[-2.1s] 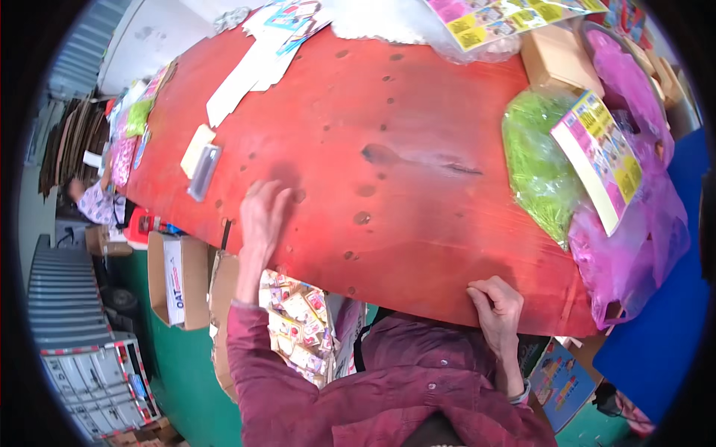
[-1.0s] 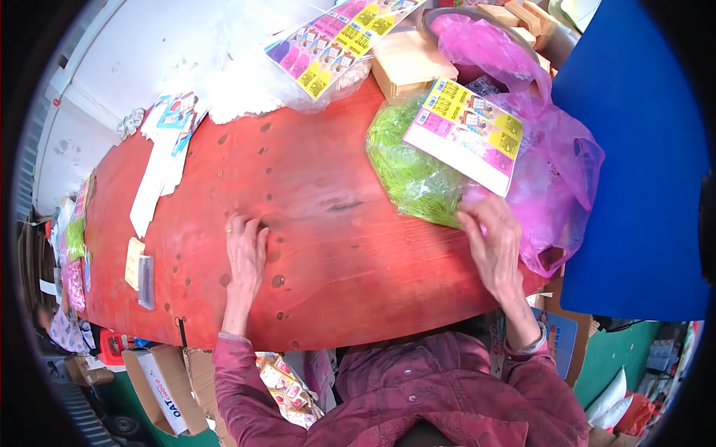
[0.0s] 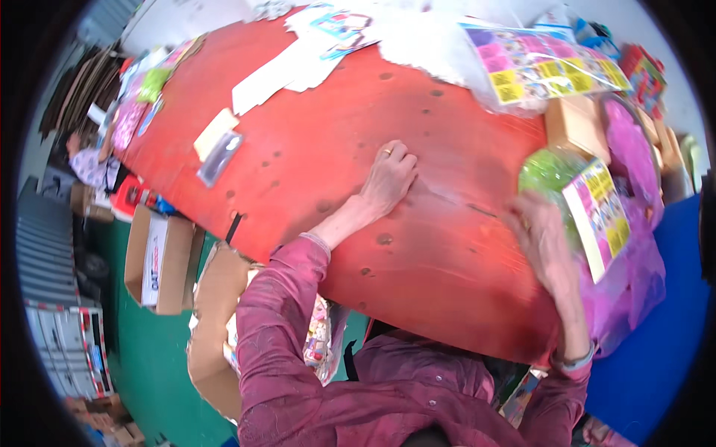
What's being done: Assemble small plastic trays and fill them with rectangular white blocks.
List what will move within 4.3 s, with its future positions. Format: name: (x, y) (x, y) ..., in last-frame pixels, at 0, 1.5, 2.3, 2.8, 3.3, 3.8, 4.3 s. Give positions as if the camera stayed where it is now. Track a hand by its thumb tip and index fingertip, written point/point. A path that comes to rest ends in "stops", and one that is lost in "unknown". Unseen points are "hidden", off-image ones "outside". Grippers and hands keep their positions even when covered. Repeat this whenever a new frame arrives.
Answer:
stack of beige plastic trays: (215, 133) (180, 127) (463, 249) (456, 273) (438, 259) (430, 266) (429, 273)
left hand: (409, 166)/(408, 159) (185, 139)/(178, 146) (449, 266)/(422, 224) (429, 254)/(453, 253) (400, 262)/(439, 254) (438, 275)/(428, 243) (432, 274)/(429, 251)
right hand: (512, 216)/(515, 209) (473, 250)/(475, 245) (487, 229)/(475, 213) (482, 251)/(502, 221) (429, 315)/(438, 306) (437, 301)/(437, 302) (439, 301)/(436, 304)

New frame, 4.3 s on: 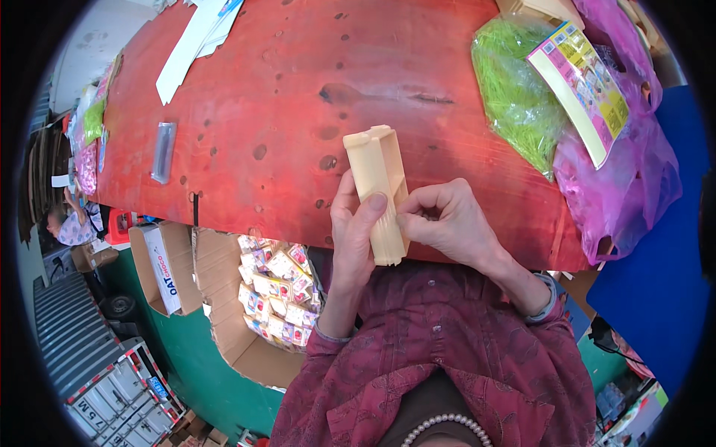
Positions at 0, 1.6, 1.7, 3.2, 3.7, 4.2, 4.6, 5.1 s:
stack of beige plastic trays: (377, 190) (302, 207) (302, 208) (305, 208) (293, 194) (301, 201) (299, 202) (295, 214)
beige plastic compartment tray: hidden (331, 87) (328, 85) (243, 45) (239, 50) stops
beige plastic compartment tray: hidden hidden hidden hidden hidden hidden (278, 139) (302, 54)
left hand: (378, 191)/(375, 164) (268, 209)/(306, 176) (267, 209)/(306, 176) (268, 214)/(312, 178) (297, 193)/(286, 169) (306, 200)/(288, 172) (273, 200)/(298, 175) (262, 215)/(295, 184)
right hand: (399, 221)/(398, 224) (344, 122)/(347, 120) (342, 121)/(345, 119) (241, 68)/(247, 68) (289, 189)/(290, 191) (312, 194)/(317, 197) (307, 116)/(311, 128) (318, 69)/(318, 66)

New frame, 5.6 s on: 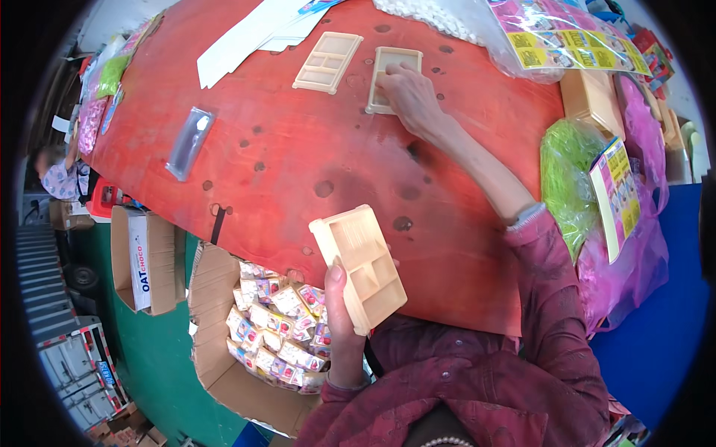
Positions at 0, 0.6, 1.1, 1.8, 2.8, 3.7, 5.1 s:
stack of beige plastic trays: (359, 267) (362, 266) (364, 258) (380, 262) (366, 267) (390, 259) (396, 263)
beige plastic compartment tray: (395, 80) (378, 70) stops
beige plastic compartment tray: hidden hidden hidden hidden (431, 107) (431, 87) (431, 93)
left hand: (325, 261)/(363, 235) (328, 260)/(364, 236) (312, 255)/(364, 229) (386, 264)/(364, 226) (331, 252)/(372, 233) (352, 244)/(393, 225) (367, 247)/(398, 227)
right hand: (383, 91)/(388, 91) (367, 79)/(367, 80) (362, 117)/(374, 119) (395, 263)/(393, 265) (434, 79)/(438, 81) (431, 73)/(433, 73) (487, 99)/(490, 105)

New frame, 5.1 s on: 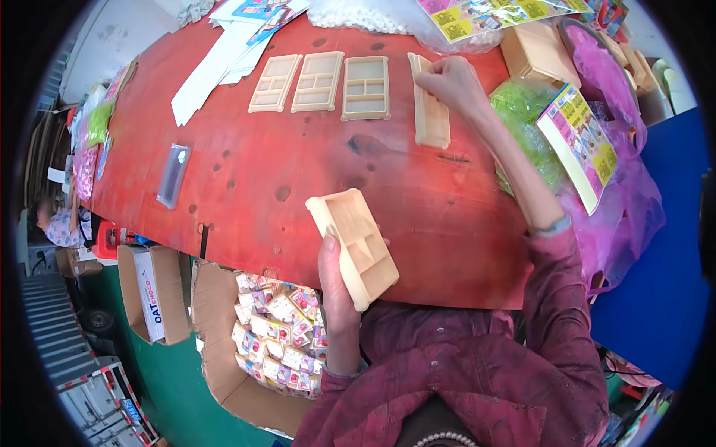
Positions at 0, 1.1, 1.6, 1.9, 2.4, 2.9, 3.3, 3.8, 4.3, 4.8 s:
beige plastic compartment tray: (430, 101) (409, 89) stops
beige plastic compartment tray: hidden hidden hidden hidden hidden hidden hidden hidden (370, 248) (380, 231)
beige plastic compartment tray: hidden hidden hidden hidden hidden hidden hidden hidden (361, 254) (375, 235)
left hand: (320, 233)/(354, 215) (327, 238)/(364, 223) (329, 237)/(367, 223) (329, 238)/(366, 223) (321, 233)/(357, 215) (367, 239)/(341, 209) (362, 241)/(338, 211) (345, 242)/(353, 215) (346, 243)/(350, 216) (335, 236)/(314, 212)
right hand: (418, 80)/(427, 86) (374, 112)/(378, 98) (380, 108)/(383, 81) (374, 110)/(376, 82) (355, 208)/(359, 197) (376, 238)/(370, 241) (369, 239)/(368, 248) (367, 240)/(368, 249) (369, 240)/(370, 249) (378, 214)/(379, 224)

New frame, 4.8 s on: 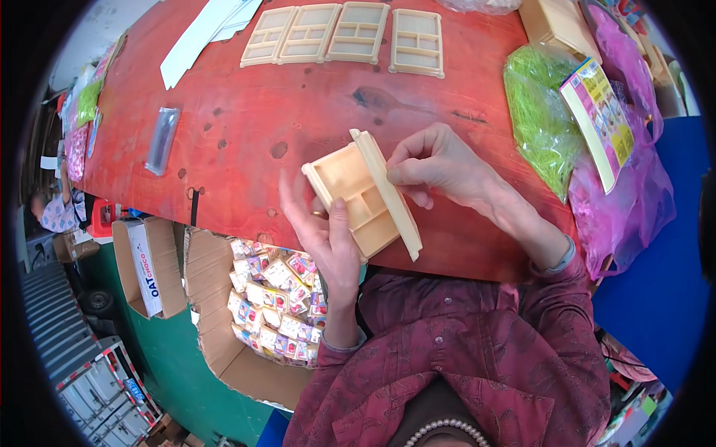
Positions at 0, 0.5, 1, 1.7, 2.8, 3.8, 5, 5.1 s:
beige plastic compartment tray: (358, 32) (358, 32) (358, 32) (358, 32) (358, 32) (358, 32) (348, 21) (348, 22)
beige plastic compartment tray: (417, 42) (417, 42) (417, 42) (417, 42) (417, 42) (417, 42) (398, 23) (397, 24)
beige plastic compartment tray: (388, 192) (377, 186) (378, 186) (384, 192) (478, 61) (457, 48) stops
beige plastic compartment tray: (383, 197) (371, 192) (371, 193) (376, 200) (277, 155) (274, 114) (251, 106) (251, 106)
left hand: (336, 198)/(312, 170) (375, 204)/(371, 195) (367, 202)/(373, 199) (370, 205)/(376, 199) (237, 164)/(248, 151) (276, 133)/(257, 112) (296, 78)/(282, 54) (305, 67)/(295, 48)
right hand: (387, 173)/(387, 184) (376, 176)/(375, 185) (376, 180)/(375, 189) (383, 178)/(383, 193) (469, 34)/(472, 47) (449, 47)/(448, 45) (363, 54)/(360, 38) (364, 57)/(362, 42)

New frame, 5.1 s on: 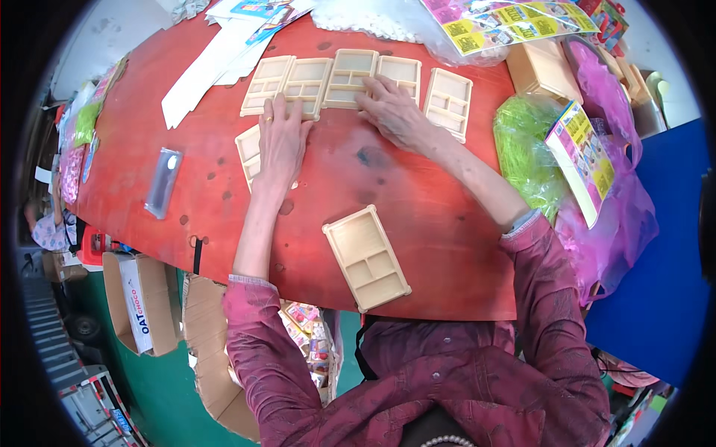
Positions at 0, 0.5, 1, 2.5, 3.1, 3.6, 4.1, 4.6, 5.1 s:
stack of beige plastic trays: (366, 258) (366, 258) (366, 258) (377, 227) (406, 231) (399, 249) (374, 266) (291, 285) (291, 285)
beige plastic compartment tray: (397, 83) (392, 92) stops
beige plastic compartment tray: hidden hidden hidden hidden hidden hidden (393, 245) (313, 170) (297, 160)
left hand: (308, 122)/(299, 102) (298, 128)/(286, 107) (263, 176)/(251, 153) (333, 272)/(334, 251) (354, 273)/(357, 253) (364, 253)/(396, 238) (356, 257)/(379, 239) (250, 305)/(288, 268) (251, 305)/(288, 268)
right hand: (364, 114)/(362, 99) (372, 115)/(370, 90) (429, 126)/(427, 99) (391, 285)/(389, 277) (404, 288)/(399, 281) (413, 301)/(415, 296) (416, 292)/(415, 287) (313, 213)/(306, 206) (286, 203)/(286, 197)

